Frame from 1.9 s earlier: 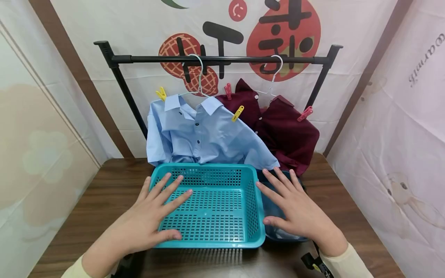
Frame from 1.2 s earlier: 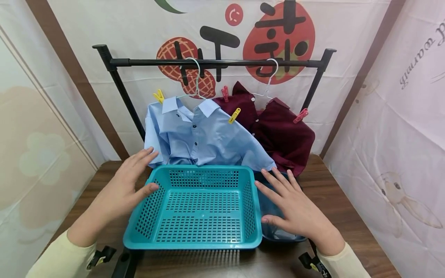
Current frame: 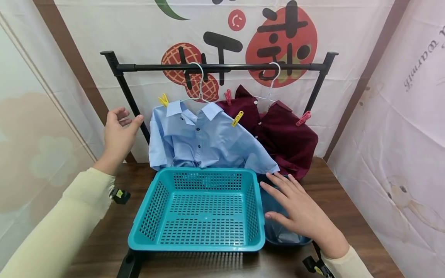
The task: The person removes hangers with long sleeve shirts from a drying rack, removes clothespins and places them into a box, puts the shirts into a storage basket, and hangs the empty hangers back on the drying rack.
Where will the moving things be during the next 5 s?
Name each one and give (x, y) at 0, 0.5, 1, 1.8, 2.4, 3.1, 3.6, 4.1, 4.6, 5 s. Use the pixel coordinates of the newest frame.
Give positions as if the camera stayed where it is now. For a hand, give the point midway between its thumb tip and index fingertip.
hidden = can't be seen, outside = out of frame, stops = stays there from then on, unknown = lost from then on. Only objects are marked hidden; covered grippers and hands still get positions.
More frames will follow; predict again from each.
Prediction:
light blue shirt: (206, 141) (206, 141) (206, 141) (206, 141) (206, 141) (205, 142) (205, 139) (207, 132) (215, 127) (220, 130)
mint green wire hanger: (201, 96) (201, 96) (201, 96) (201, 96) (201, 96) (201, 95) (202, 90) (204, 79) (217, 67) (225, 71)
yellow clothespin: (237, 119) (237, 119) (237, 119) (237, 119) (237, 119) (237, 119) (241, 111) (248, 101) (265, 92) (276, 98)
yellow clothespin: (163, 100) (163, 100) (163, 100) (163, 100) (163, 100) (163, 100) (164, 97) (162, 90) (166, 78) (169, 84)
left hand: (123, 112) (123, 108) (127, 108) (131, 113) (132, 116) (133, 118) stops

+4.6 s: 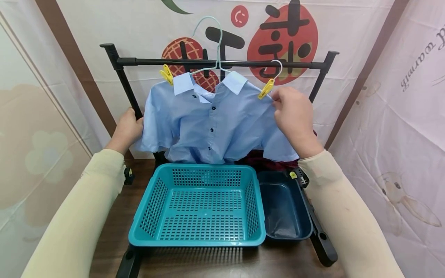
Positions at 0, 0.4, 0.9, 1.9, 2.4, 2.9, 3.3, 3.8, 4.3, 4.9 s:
light blue shirt: (216, 124) (221, 127) (221, 140) (218, 164) (210, 172) (208, 179) stops
mint green wire hanger: (218, 63) (227, 67) (233, 88) (224, 131) (220, 146) (214, 163) (214, 165) stops
yellow clothespin: (266, 89) (278, 95) (282, 112) (273, 147) (268, 161) (263, 174) (262, 177) stops
yellow clothespin: (167, 74) (170, 80) (170, 100) (159, 148) (157, 165) (160, 184) stops
left hand: (133, 116) (134, 117) (136, 118) (137, 120) (138, 122) (138, 122) (138, 123) (138, 124) (137, 125) (130, 126)
right hand: (265, 99) (275, 105) (279, 122) (270, 155) (265, 168) (260, 182) (259, 185) stops

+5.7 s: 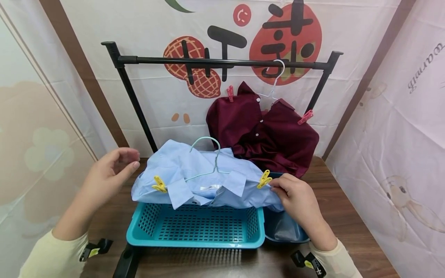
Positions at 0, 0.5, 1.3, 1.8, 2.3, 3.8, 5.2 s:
mint green wire hanger: (216, 167) (216, 167) (214, 168) (214, 169) (211, 167) (214, 171) (200, 150)
yellow clothespin: (264, 180) (265, 179) (264, 180) (263, 180) (261, 180) (264, 185) (290, 174)
yellow clothespin: (160, 184) (160, 184) (159, 187) (158, 186) (153, 184) (156, 186) (148, 180)
left hand: (130, 159) (135, 179) (146, 195) (148, 194) (143, 192) (145, 192) (138, 190)
right hand: (261, 187) (262, 187) (261, 187) (260, 188) (259, 190) (258, 183) (286, 171)

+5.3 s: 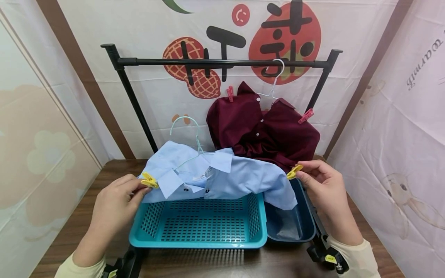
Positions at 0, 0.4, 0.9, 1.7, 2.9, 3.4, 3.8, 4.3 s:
light blue shirt: (215, 174) (215, 172) (214, 171) (213, 174) (210, 174) (233, 168) (221, 172) (217, 174)
yellow clothespin: (295, 171) (298, 175) (300, 183) (293, 234) stops
right hand: (289, 169) (292, 170) (290, 178) (280, 183) (211, 177) (164, 180) (144, 178) (137, 172)

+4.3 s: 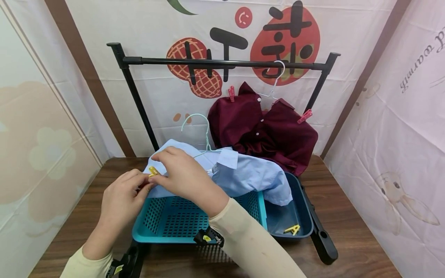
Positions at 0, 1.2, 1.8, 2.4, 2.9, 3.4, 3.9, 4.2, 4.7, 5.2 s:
light blue shirt: (219, 171) (219, 174) (219, 174) (219, 174) (227, 171) (214, 157) (207, 171) (213, 173) stops
yellow clothespin: (154, 171) (153, 171) (149, 168) (150, 169) (169, 174) (190, 180) (217, 184) (241, 184) (259, 185) (279, 178)
right hand: (143, 169) (140, 174) (137, 170) (137, 172) (154, 178) (176, 183) (204, 188) (228, 186) (247, 186) (269, 179)

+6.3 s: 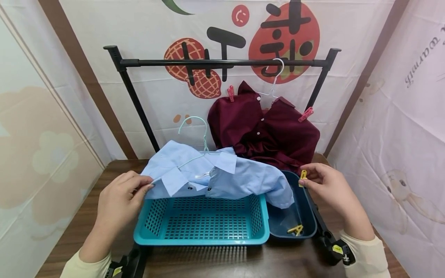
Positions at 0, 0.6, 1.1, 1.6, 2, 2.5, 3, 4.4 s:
light blue shirt: (213, 174) (213, 174) (211, 176) (211, 176) (212, 177) (212, 177) (213, 179) (222, 178)
mint green wire hanger: (206, 148) (206, 148) (213, 157) (216, 161) (217, 164) (218, 164) (219, 164) (227, 158)
yellow clothespin: (303, 178) (295, 224) stops
left hand: (143, 183) (143, 183) (146, 185) (147, 186) (148, 187) (148, 187) (150, 191) (171, 177)
right hand: (291, 176) (288, 176) (278, 175) (266, 182) (263, 182) (262, 184) (263, 184) (271, 180)

